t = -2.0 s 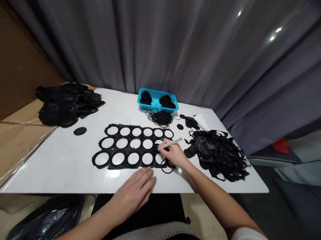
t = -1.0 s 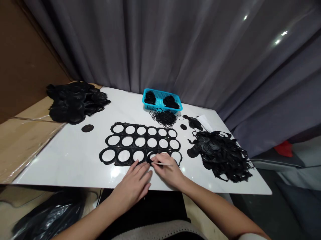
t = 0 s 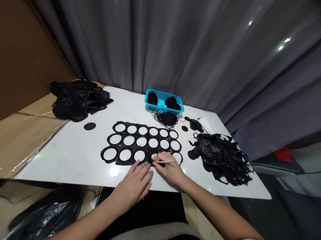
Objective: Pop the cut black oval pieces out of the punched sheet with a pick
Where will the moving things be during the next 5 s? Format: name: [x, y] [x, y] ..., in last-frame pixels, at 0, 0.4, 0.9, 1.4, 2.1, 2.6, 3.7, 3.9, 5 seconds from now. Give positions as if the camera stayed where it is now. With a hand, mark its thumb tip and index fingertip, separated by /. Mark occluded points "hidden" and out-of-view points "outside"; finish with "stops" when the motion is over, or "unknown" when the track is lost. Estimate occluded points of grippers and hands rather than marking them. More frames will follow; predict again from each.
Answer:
white pick tool: [165, 162] [179, 129] [153, 154] [150, 169] [138, 151] [137, 155] [125, 142] [123, 149] [144, 120]
bunch of black rubber rings: hidden hidden hidden hidden [122, 158] hidden [100, 154] hidden hidden
left hand: [148, 181]/[154, 174] [148, 182]/[155, 175] [137, 179]/[139, 167] [136, 179]/[139, 168] [124, 181]/[125, 166] [123, 181]/[125, 168] [116, 182]/[118, 170] [114, 183]/[116, 170] [109, 173]/[113, 164]
right hand: [154, 165]/[154, 167] [169, 132]/[169, 134] [142, 161]/[145, 163] [141, 167]/[140, 169] [128, 159]/[132, 161] [127, 163]/[130, 165] [116, 151]/[121, 151] [113, 161]/[119, 160] [131, 128]/[139, 129]

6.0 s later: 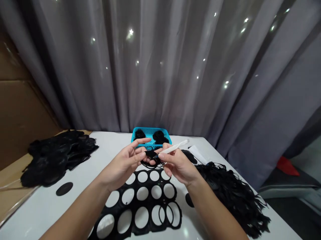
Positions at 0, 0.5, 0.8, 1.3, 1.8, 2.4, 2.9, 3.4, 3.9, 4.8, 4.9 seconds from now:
white pick tool: [175, 147] [181, 146] [178, 154] [169, 161] [157, 139] [138, 143] [170, 146] [196, 194] [210, 209] [200, 214] [200, 216]
bunch of black rubber rings: [151, 157] [140, 154] [144, 155] [145, 156] [150, 143] [145, 141] [141, 139] stops
single black rubber ring: [166, 215] [166, 215] [166, 215] [166, 215] [166, 215] [166, 215] [166, 215] [166, 215] [170, 201] [169, 190] [169, 191]
left hand: [148, 153]/[151, 141] [138, 146]/[142, 137] [134, 139]/[146, 137] [137, 141]/[147, 141] [105, 126]/[107, 124] [80, 121]/[85, 117] [129, 143]/[132, 138] [165, 207]/[167, 203] [170, 196]/[168, 200] [166, 188]/[161, 181] [166, 188]/[162, 181]
right hand: [159, 156]/[166, 157] [164, 142]/[170, 151] [163, 142]/[158, 150] [150, 155]/[161, 157] [149, 142]/[155, 139] [136, 143]/[137, 142] [164, 144]/[164, 149] [180, 186]/[180, 186] [190, 196]/[190, 200] [173, 196]/[174, 202] [173, 197]/[174, 202]

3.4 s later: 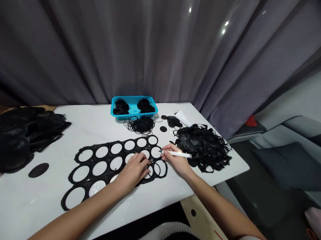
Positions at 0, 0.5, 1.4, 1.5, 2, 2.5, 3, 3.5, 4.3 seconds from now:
white pick tool: [177, 154] [188, 163] [179, 172] [179, 173] [166, 195] [192, 162] [219, 150] [167, 160] [155, 117]
single black rubber ring: [154, 169] [154, 163] [150, 158] [150, 158] [150, 156] [139, 158] [135, 162] [140, 161] hidden
left hand: [149, 168]/[151, 165] [153, 160]/[152, 163] [146, 157]/[141, 151] [146, 157]/[142, 151] [144, 157]/[143, 149] [134, 154]/[127, 136] [133, 157]/[130, 138] [130, 158]/[129, 139] [123, 157]/[126, 147]
right hand: [163, 150]/[163, 150] [171, 157]/[171, 160] [153, 163]/[155, 167] [153, 163]/[155, 167] [152, 165]/[148, 170] [179, 145]/[179, 149] [205, 139]/[205, 142] [142, 155]/[156, 156] [145, 113]/[154, 115]

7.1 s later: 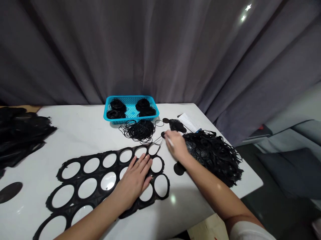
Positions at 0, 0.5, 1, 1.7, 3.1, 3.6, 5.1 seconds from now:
white pick tool: [170, 141] [174, 166] [170, 166] [185, 160] [163, 202] [158, 169] [154, 147]
left hand: [150, 175]/[154, 162] [152, 193]/[156, 177] [151, 193]/[157, 177] [149, 211]/[155, 194] [140, 234]/[146, 211] [142, 206]/[141, 183] [138, 183]/[139, 165]
right hand: [165, 139]/[163, 141] [159, 172]/[161, 174] [158, 172]/[159, 173] [190, 161]/[192, 160] [159, 186]/[155, 187] [145, 178]/[149, 179] [143, 153]/[148, 155]

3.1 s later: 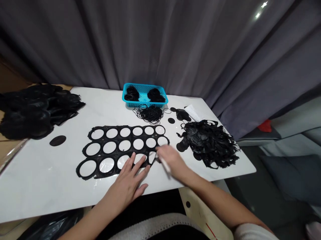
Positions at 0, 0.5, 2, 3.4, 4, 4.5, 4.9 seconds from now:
white pick tool: [165, 164] [163, 140] [161, 125] [177, 124] [165, 134] [159, 127] [158, 128]
left hand: [145, 182]/[151, 168] [148, 164]/[148, 149] [146, 149]/[147, 137] [146, 148]/[148, 137] [150, 134]/[154, 126] [144, 148]/[147, 138] [144, 148]/[148, 138]
right hand: [162, 153]/[159, 154] [151, 145]/[154, 147] [151, 128]/[155, 131] [166, 126]/[172, 129] [158, 139]/[161, 140] [148, 131]/[151, 133] [148, 133]/[151, 134]

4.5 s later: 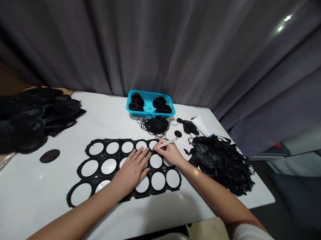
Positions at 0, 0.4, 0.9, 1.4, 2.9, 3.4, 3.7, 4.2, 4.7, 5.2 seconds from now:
white pick tool: [167, 143] [166, 144] [186, 127] [153, 143] [151, 144] [170, 130] [185, 132] [153, 159] [153, 162] [183, 136]
left hand: [148, 167]/[153, 154] [148, 167]/[154, 154] [147, 167]/[152, 154] [134, 168]/[138, 154] [133, 167]/[140, 155] [132, 167]/[137, 155] [132, 167]/[135, 154] [135, 188]/[139, 173] stops
right hand: [154, 148]/[157, 149] [154, 149]/[157, 151] [175, 127]/[178, 130] [139, 149]/[146, 150] [140, 150]/[142, 151] [163, 131]/[162, 135] [170, 131]/[175, 135] [140, 168]/[146, 167] [140, 170]/[144, 173] [170, 135]/[174, 139]

